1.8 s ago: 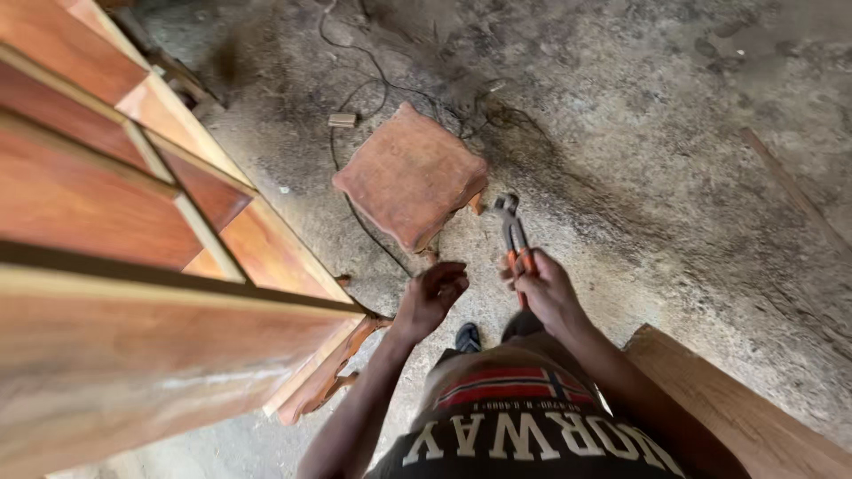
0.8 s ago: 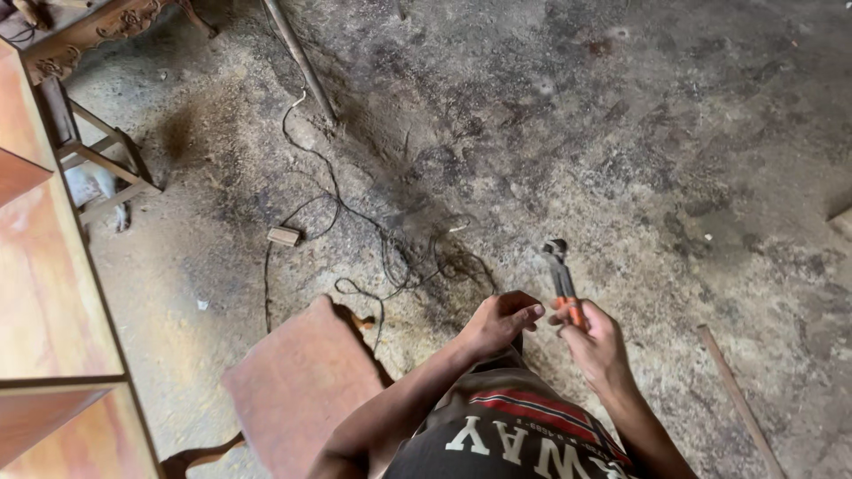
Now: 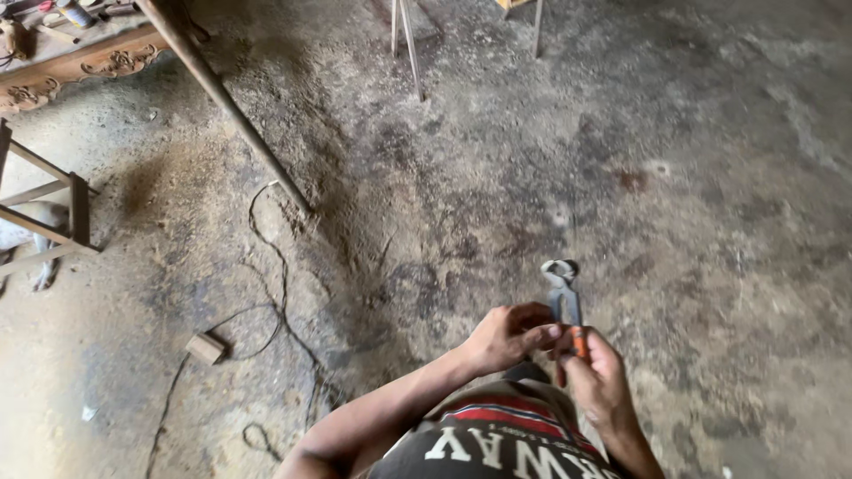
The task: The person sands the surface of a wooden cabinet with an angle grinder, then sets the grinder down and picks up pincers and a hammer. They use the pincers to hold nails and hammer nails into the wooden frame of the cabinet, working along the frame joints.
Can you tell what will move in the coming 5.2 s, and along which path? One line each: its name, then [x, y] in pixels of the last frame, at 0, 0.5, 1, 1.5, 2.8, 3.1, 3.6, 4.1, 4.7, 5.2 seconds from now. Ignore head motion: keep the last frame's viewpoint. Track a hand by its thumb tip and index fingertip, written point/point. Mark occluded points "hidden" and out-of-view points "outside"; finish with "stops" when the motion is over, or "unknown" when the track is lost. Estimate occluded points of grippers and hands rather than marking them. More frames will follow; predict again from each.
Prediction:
orange-handled pincers: [567, 314] [488, 104] [461, 1] outside outside outside outside outside outside outside
left hand: [553, 331]/[553, 319] [487, 108]/[492, 110] outside/[458, 1] outside outside outside outside outside outside outside
right hand: [567, 352]/[559, 342] [504, 133]/[500, 128] [470, 35]/[469, 29] outside outside outside outside outside outside outside

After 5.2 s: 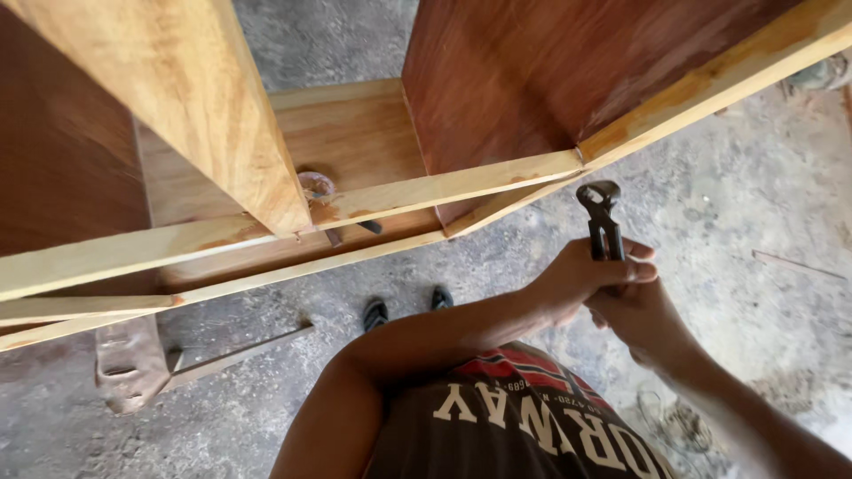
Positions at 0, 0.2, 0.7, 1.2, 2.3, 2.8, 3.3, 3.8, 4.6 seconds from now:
orange-handled pincers: [604, 237] [592, 251] [580, 283] [549, 353] [463, 307] hidden hidden hidden hidden
left hand: [645, 274]/[646, 261] [634, 288]/[627, 266] [600, 298]/[570, 263] [558, 330]/[537, 316] [414, 393]/[401, 375] outside outside outside outside
right hand: [587, 294]/[588, 284] [580, 304]/[576, 297] [556, 311]/[551, 297] [524, 349]/[518, 335] [463, 314]/[462, 303] [355, 222]/[361, 208] outside outside outside

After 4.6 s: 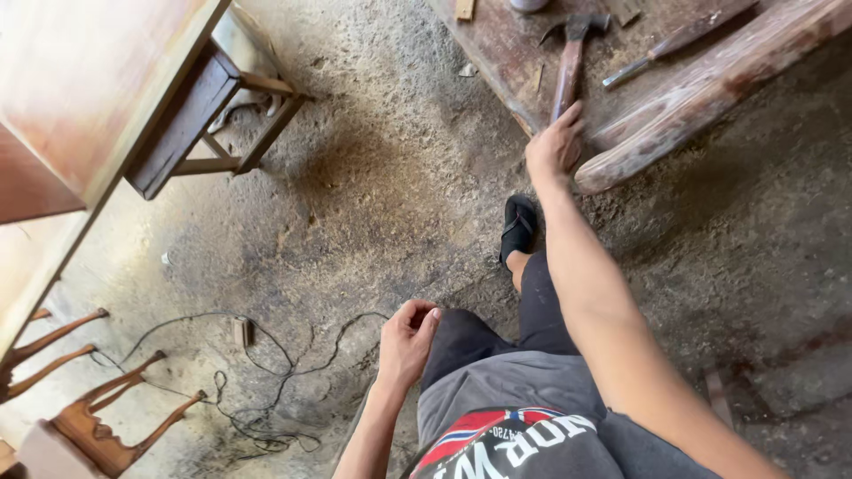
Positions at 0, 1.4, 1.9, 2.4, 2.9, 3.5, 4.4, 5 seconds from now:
claw hammer with wooden handle: [570, 69] outside outside outside outside outside outside outside
dark metal nail punch: hidden hidden [647, 437] outside outside outside outside outside
left hand: [436, 314]/[433, 313] [579, 141]/[563, 137] [618, 425]/[613, 427] outside outside outside outside outside
right hand: [539, 123]/[594, 83] [535, 475]/outside outside outside outside outside outside outside

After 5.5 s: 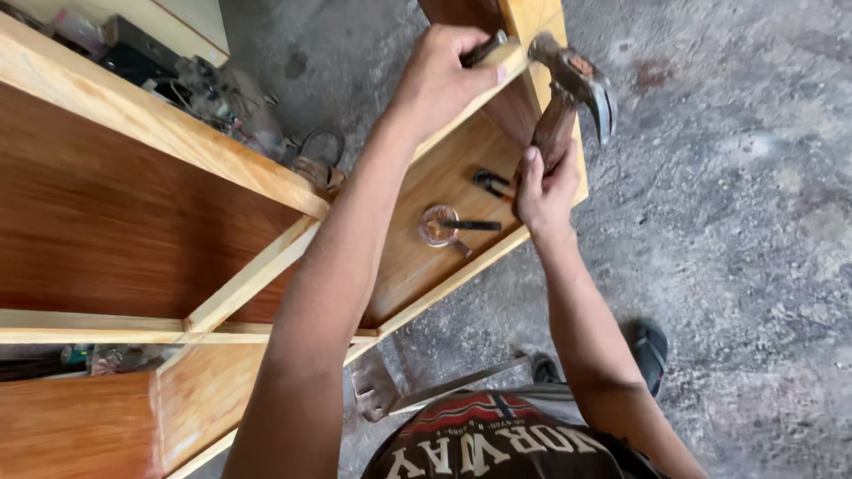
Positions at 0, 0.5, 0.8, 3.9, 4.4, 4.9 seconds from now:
claw hammer with wooden handle: [559, 117] [564, 119] [566, 150] [734, 271] [686, 242] [511, 258]
dark metal nail punch: [483, 51] [482, 48] [461, 23] hidden [433, 196] [503, 281]
left hand: [499, 71]/[496, 61] [496, 72]/[492, 67] [479, 39]/[484, 30] [500, 30]/[492, 24] [466, 200]/[461, 194] [552, 278]/[538, 298]
right hand: [536, 151]/[552, 137] [547, 146]/[572, 128] [544, 176]/[556, 173] [694, 294]/[682, 276] [656, 273]/[671, 270] [546, 294]/[544, 266]

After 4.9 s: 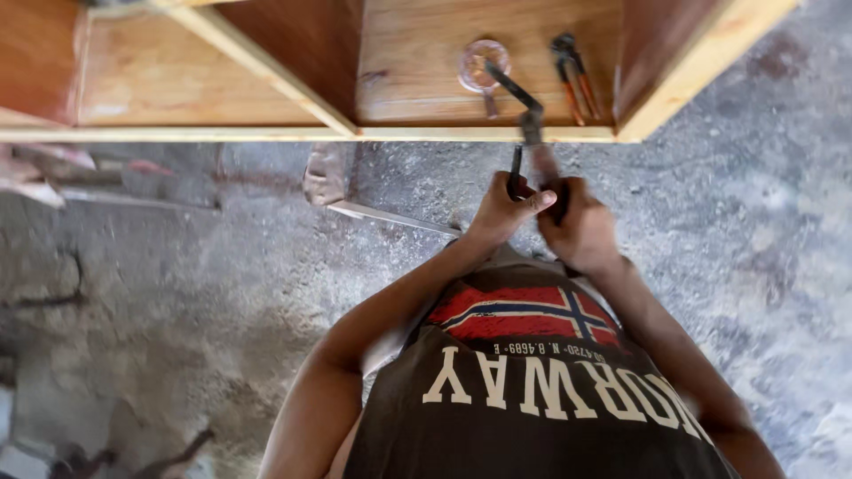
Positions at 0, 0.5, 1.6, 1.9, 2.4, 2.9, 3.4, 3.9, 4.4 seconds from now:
orange-handled pincers: [574, 76] [567, 59] [535, 73] [543, 77] [549, 61] [524, 47] [524, 32] [527, 32] [489, 25]
claw hammer with wooden handle: [542, 160] [415, 119] [409, 90] stops
dark metal nail punch: [515, 173] hidden [365, 74] stops
left hand: [556, 199]/[527, 205] [428, 117]/[400, 108] [491, 89]/[503, 93] [508, 90]/[518, 103] [514, 75]/[525, 97] [494, 61]/[508, 85] [485, 57]/[511, 101] [531, 58]/[541, 84] [528, 86]/[524, 107]
right hand: [542, 210]/[561, 186] [540, 74]/[574, 40] [494, 135]/[498, 120] [493, 138]/[498, 104] [510, 105]/[510, 100] [450, 92]/[450, 84] [478, 108]/[485, 114] [489, 121]/[486, 129] [444, 155]/[451, 148]

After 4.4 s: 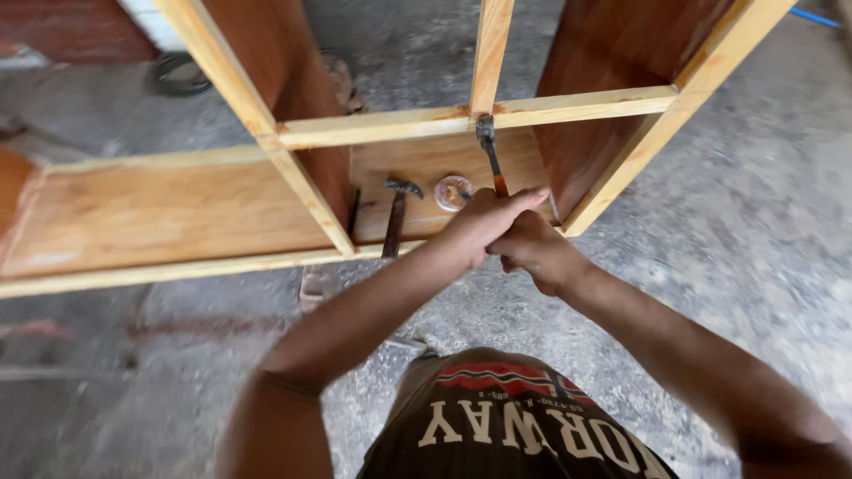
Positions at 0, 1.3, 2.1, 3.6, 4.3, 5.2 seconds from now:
orange-handled pincers: [494, 164] [440, 160] [430, 164] [529, 234] [561, 187] [552, 183]
left hand: [539, 194]/[527, 211] [443, 215]/[430, 209] [439, 218]/[419, 217] [522, 236]/[516, 240] [570, 200]/[581, 205] [558, 190]/[561, 207]
right hand: [486, 246]/[486, 242] [436, 168]/[437, 178] [416, 189]/[408, 205] [527, 269]/[514, 257] [556, 209]/[552, 206] [535, 218]/[531, 230]

